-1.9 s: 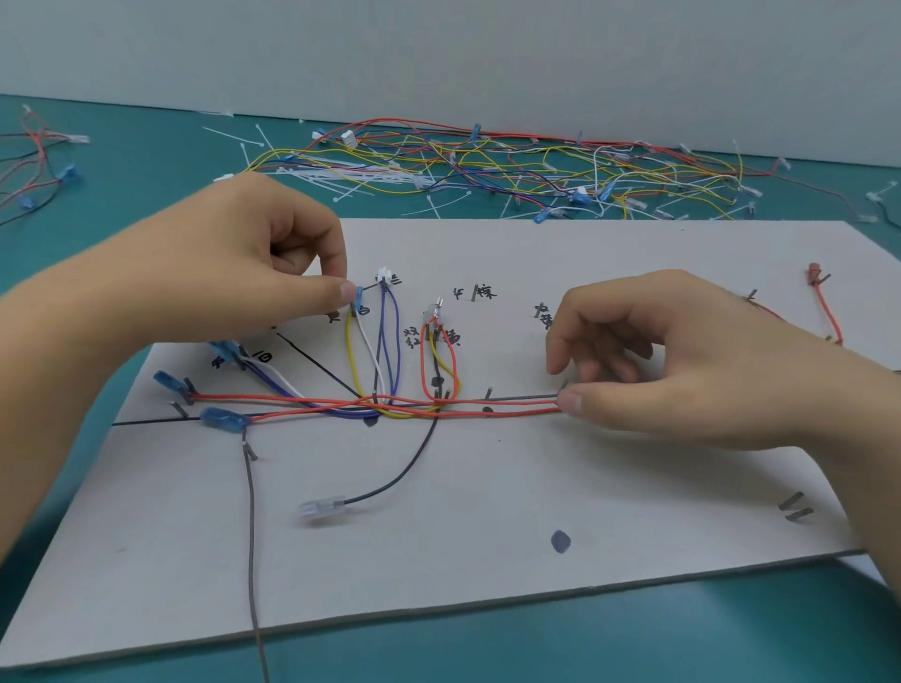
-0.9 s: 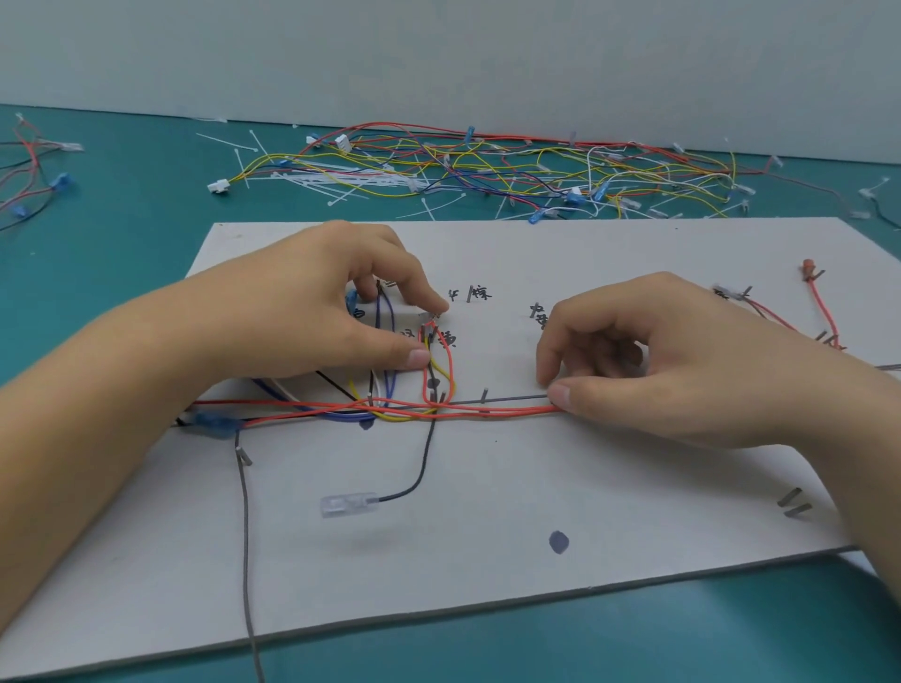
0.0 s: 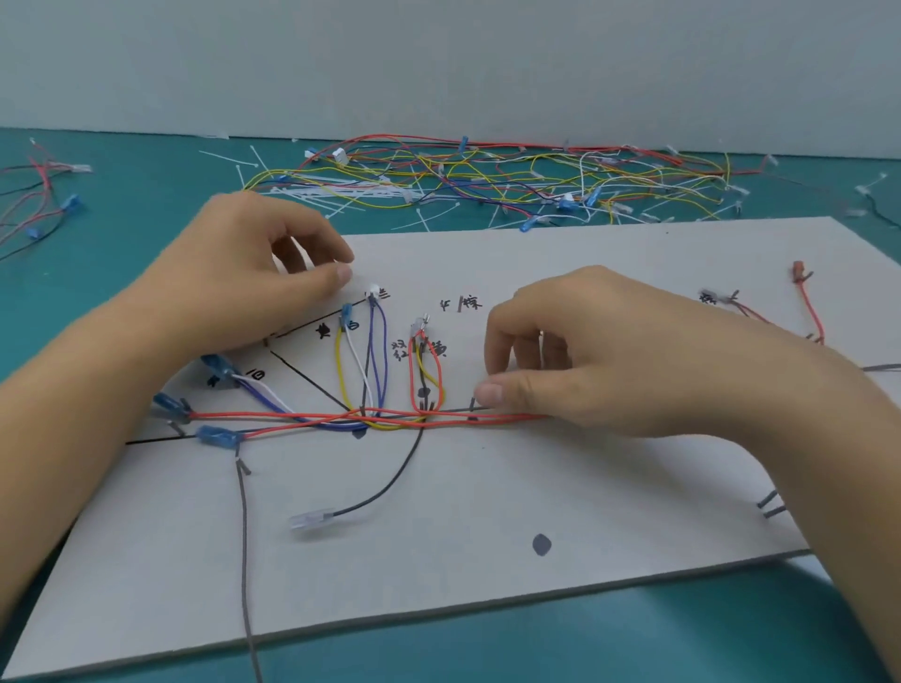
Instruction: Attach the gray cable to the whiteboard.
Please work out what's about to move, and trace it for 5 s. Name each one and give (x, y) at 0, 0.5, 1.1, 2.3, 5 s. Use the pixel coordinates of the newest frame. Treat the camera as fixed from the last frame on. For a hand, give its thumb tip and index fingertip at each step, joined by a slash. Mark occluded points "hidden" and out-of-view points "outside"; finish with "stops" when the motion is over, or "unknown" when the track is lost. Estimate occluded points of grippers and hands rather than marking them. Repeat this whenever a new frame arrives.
white wiring board: (472, 420) (472, 420) (486, 395) (481, 407) (481, 407)
left hand: (341, 267)/(344, 266) (248, 283)/(186, 305) (264, 236)/(243, 259) (320, 253)/(331, 223) unknown
right hand: (478, 391)/(499, 380) (514, 496)/(484, 387) (501, 426)/(528, 388) (502, 405)/(544, 391) unknown

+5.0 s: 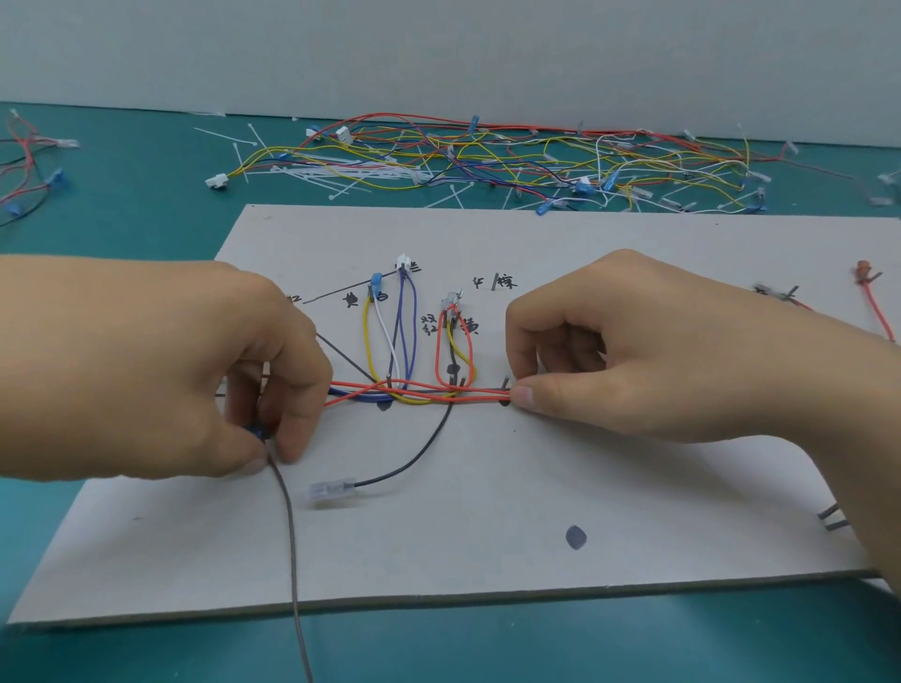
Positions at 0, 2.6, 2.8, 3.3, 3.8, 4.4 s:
gray cable: hidden (552, 479) (552, 487) (554, 508) (548, 537) (548, 537)

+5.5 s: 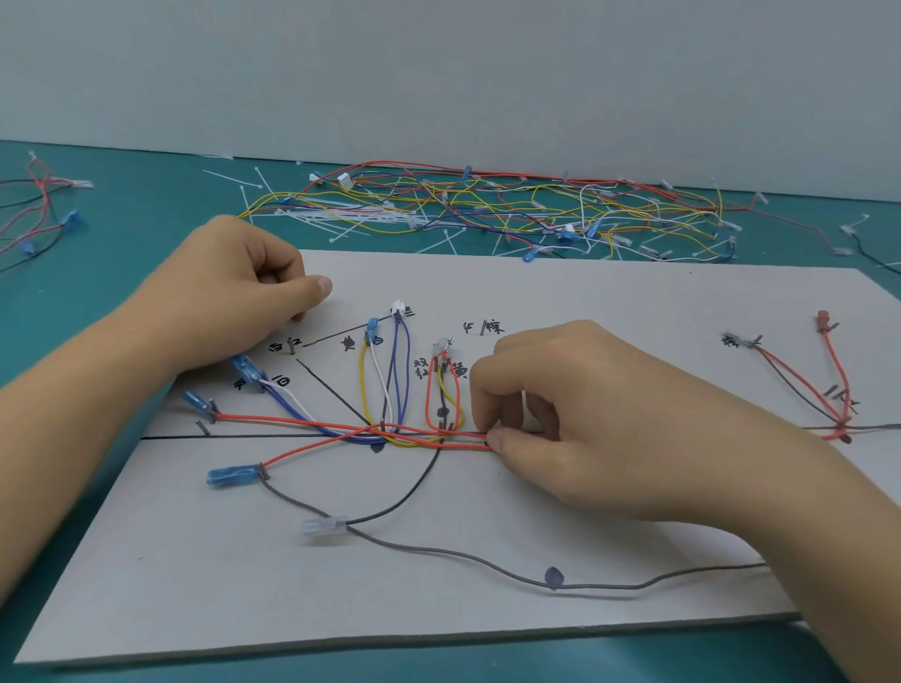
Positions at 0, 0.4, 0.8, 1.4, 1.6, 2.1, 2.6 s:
multicolored cable bundle with white connector: (425, 210) (425, 210) (425, 210) (424, 211) (402, 202) (385, 186) (452, 215)
left hand: (328, 279)/(298, 313) (334, 296)/(299, 323) (230, 253)/(217, 213) (217, 258)/(244, 239) (195, 206)/(219, 202) (203, 119)/(209, 104) (424, 150)/(426, 105)
right hand: (505, 430)/(501, 440) (501, 433)/(497, 439) (497, 433)/(494, 437) (502, 428)/(505, 438) (500, 433)/(501, 440) (459, 393)/(428, 341) (446, 151)/(433, 181)

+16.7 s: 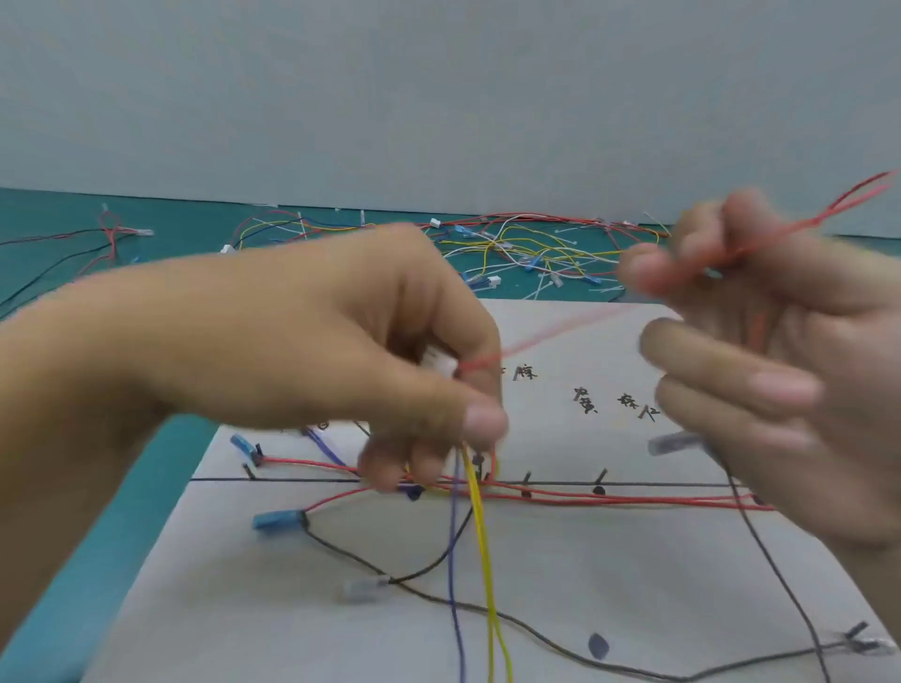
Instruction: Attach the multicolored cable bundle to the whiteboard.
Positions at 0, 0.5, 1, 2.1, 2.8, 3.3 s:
multicolored cable bundle with white connector: hidden hidden hidden (439, 493) (491, 497) (491, 504)

